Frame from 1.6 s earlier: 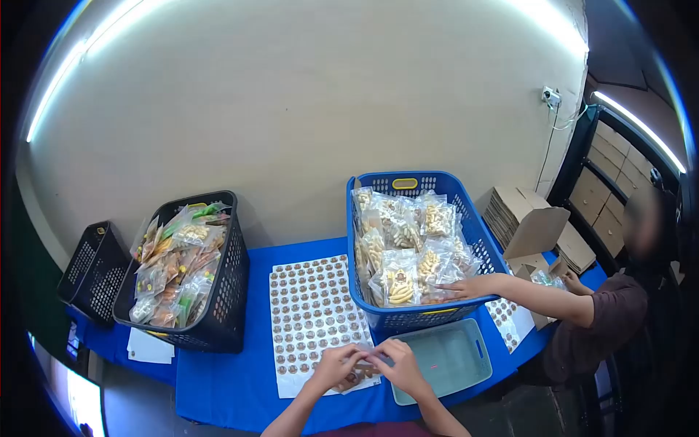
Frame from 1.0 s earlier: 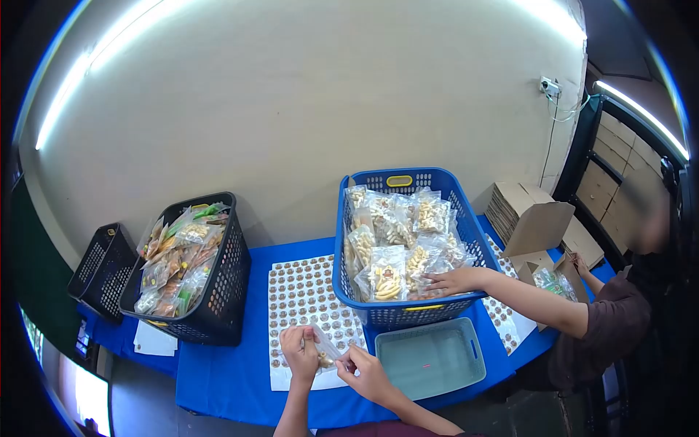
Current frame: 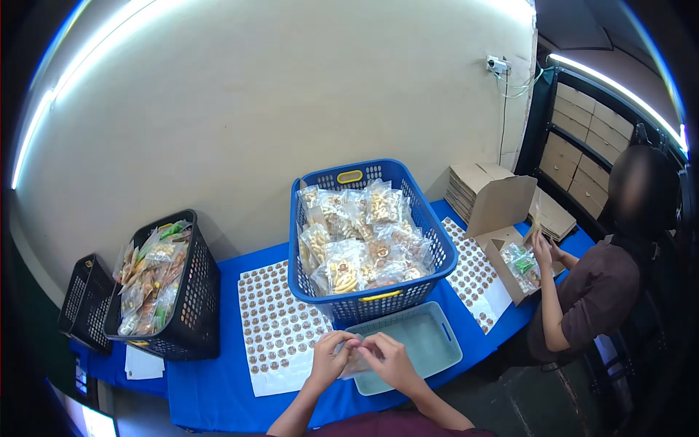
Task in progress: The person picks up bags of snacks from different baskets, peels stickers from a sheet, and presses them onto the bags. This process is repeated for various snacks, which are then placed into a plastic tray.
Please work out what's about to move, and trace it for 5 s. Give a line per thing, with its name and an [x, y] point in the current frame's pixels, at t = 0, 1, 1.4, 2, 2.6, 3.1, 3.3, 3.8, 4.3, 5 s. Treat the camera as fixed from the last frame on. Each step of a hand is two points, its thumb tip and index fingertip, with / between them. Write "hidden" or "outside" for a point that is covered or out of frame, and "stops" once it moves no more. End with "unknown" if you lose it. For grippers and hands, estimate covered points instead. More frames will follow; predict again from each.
clear bag of pale cashew-like snacks: [354, 362] [353, 367] [359, 344] [410, 264] [407, 245] stops
left hand: [355, 341]/[353, 342] [328, 317]/[334, 327] [357, 348]/[365, 342] [310, 360]/[312, 346] [282, 338]/[277, 328] [338, 300]/[336, 298] [346, 297]/[341, 295] [337, 309]/[333, 292] [200, 345]/[194, 335] [133, 307]/[131, 301]
right hand: [362, 350]/[366, 348] [386, 378]/[379, 383] [380, 374]/[377, 368] [413, 300]/[429, 280] [421, 267]/[423, 275] [430, 262]/[431, 267] [435, 255]/[433, 259] [425, 270]/[434, 253] [395, 350]/[390, 359] [312, 352]/[314, 363]

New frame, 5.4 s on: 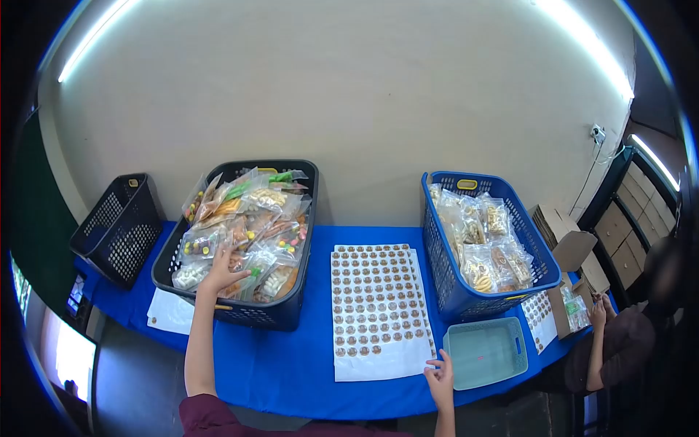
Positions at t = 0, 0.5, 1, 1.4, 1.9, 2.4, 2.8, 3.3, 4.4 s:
clear bag of brown pillow snacks: [234, 235] [230, 241] [218, 222] [371, 370] [344, 363] [246, 345] stops
round brown logo sticker: hidden hidden hidden hidden [373, 347] [373, 347] [373, 347] [367, 350] [355, 347]
left hand: [247, 274]/[235, 247] [242, 270]/[232, 254] [210, 247]/[191, 227] [362, 405]/[366, 391] [339, 369]/[342, 355] [243, 348]/[241, 335] [239, 353]/[236, 340] stops
right hand: [427, 370]/[441, 352] [411, 380]/[414, 370] [407, 379]/[407, 373] [396, 365]/[369, 370] [351, 382]/[342, 376] [372, 354]/[375, 345] stops

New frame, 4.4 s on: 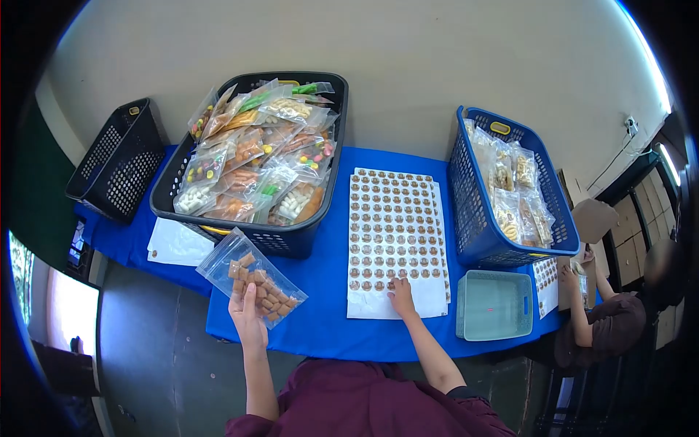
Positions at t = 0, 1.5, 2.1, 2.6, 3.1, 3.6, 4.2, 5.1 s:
clear bag of brown pillow snacks: [255, 281] [484, 288] [504, 299] [503, 299] [480, 293] [456, 290] [407, 296] [435, 292]
round brown logo sticker: [392, 285] [680, 242] [664, 261] [669, 264] [668, 257] [668, 249] [662, 275] [659, 304]
left hand: [251, 285]/[246, 270] [479, 291]/[476, 282] [507, 313]/[497, 297] [507, 311]/[495, 294] [482, 300]/[475, 287] [458, 308]/[452, 284] [406, 315]/[405, 295] [429, 300]/[431, 288]
right hand: [389, 295]/[392, 284] [496, 295]/[501, 281] [512, 303]/[516, 291] [511, 302]/[523, 291] [511, 295]/[523, 282] [463, 293]/[476, 282] [415, 302]/[441, 283] [440, 296]/[443, 290]

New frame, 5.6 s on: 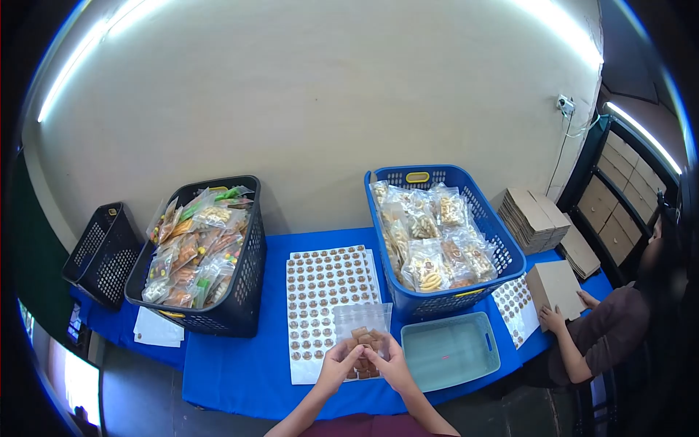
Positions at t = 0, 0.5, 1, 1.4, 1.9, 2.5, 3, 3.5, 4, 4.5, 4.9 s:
clear bag of brown pillow snacks: [363, 344] [399, 342] [409, 354] [420, 352] [433, 345] [429, 344] [435, 342] [475, 348] [474, 357] [406, 361] [323, 352]
round brown logo sticker: [363, 350] [399, 349] [409, 358] [420, 359] [433, 351] [428, 350] [434, 349] [474, 354] [472, 363] hidden hidden
left hand: [359, 348]/[363, 343] [398, 344]/[397, 342] [412, 353]/[408, 351] [421, 362]/[414, 353] [436, 359]/[428, 347] [427, 349]/[425, 345] [430, 349]/[430, 343] [476, 350]/[472, 351] [470, 343]/[469, 343] [400, 351]/[400, 351] [307, 330]/[309, 333]
right hand: [367, 349]/[370, 333] [402, 357]/[401, 340] [414, 367]/[412, 351] [426, 357]/[422, 349] [438, 350]/[436, 348] [432, 354]/[431, 341] [440, 346]/[437, 342] [476, 356]/[477, 348] [472, 367]/[472, 360] [411, 360]/[419, 353] [327, 363]/[334, 363]

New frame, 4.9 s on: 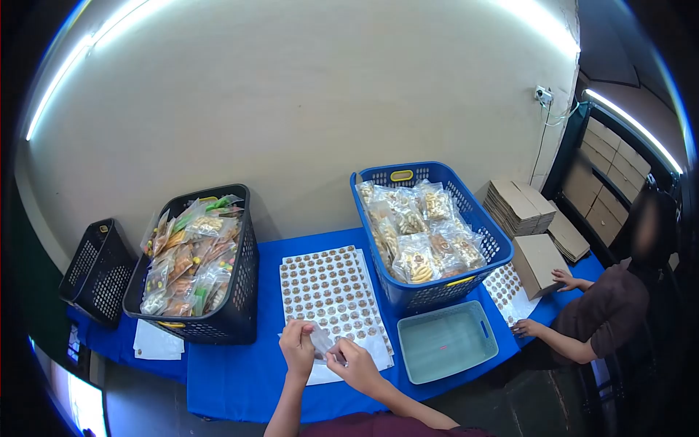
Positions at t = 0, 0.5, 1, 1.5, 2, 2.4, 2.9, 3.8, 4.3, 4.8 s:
clear bag of brown pillow snacks: [324, 346] [285, 339] [297, 387] [292, 373] [260, 349] [276, 359] [371, 326] [389, 288] [426, 255] [426, 255]
round brown logo sticker: hidden hidden hidden hidden hidden hidden [376, 332] [414, 294] [457, 252] hidden
left hand: [307, 326]/[310, 329] [258, 319]/[266, 330] [301, 366]/[311, 370] [269, 360]/[269, 361] [217, 323]/[226, 332] [247, 329]/[255, 342] [316, 333]/[342, 324] [419, 313]/[415, 311] [440, 262]/[420, 240] [322, 330]/[326, 328]
right hand: [329, 357]/[336, 356] [314, 376]/[315, 363] [286, 387]/[287, 380] [268, 366]/[275, 367] [251, 370]/[259, 372] [309, 373]/[305, 373] [380, 354]/[373, 347] [488, 340]/[506, 318] [534, 345]/[546, 334] [546, 314]/[533, 294]

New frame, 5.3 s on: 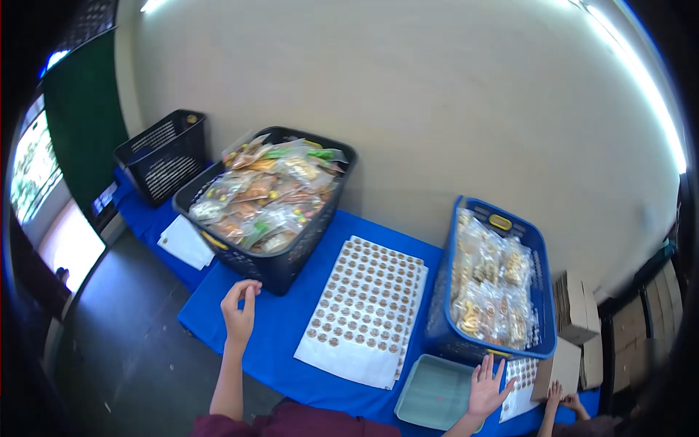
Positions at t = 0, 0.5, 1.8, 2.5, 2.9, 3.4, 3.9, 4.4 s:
clear bag of colourful round candies: [222, 190] [216, 191] [350, 303] [321, 356] [261, 326] [226, 315] [260, 322] [358, 364]
round brown logo sticker: [333, 341] [333, 341] [333, 341] [333, 341] [333, 341] [334, 341] [330, 344] [357, 368]
left hand: [250, 286]/[255, 285] [225, 205]/[225, 199] [310, 325]/[320, 311] [321, 359]/[328, 358] [259, 327]/[265, 331] [223, 311]/[229, 311] [255, 320]/[261, 315] [349, 359]/[358, 363]
right hand: [518, 378]/[508, 359] [499, 405]/[497, 379] [370, 382]/[355, 367] [319, 365]/[317, 360] [304, 352]/[302, 352] [331, 345]/[338, 341] [333, 344]/[333, 344] [365, 373]/[376, 366]

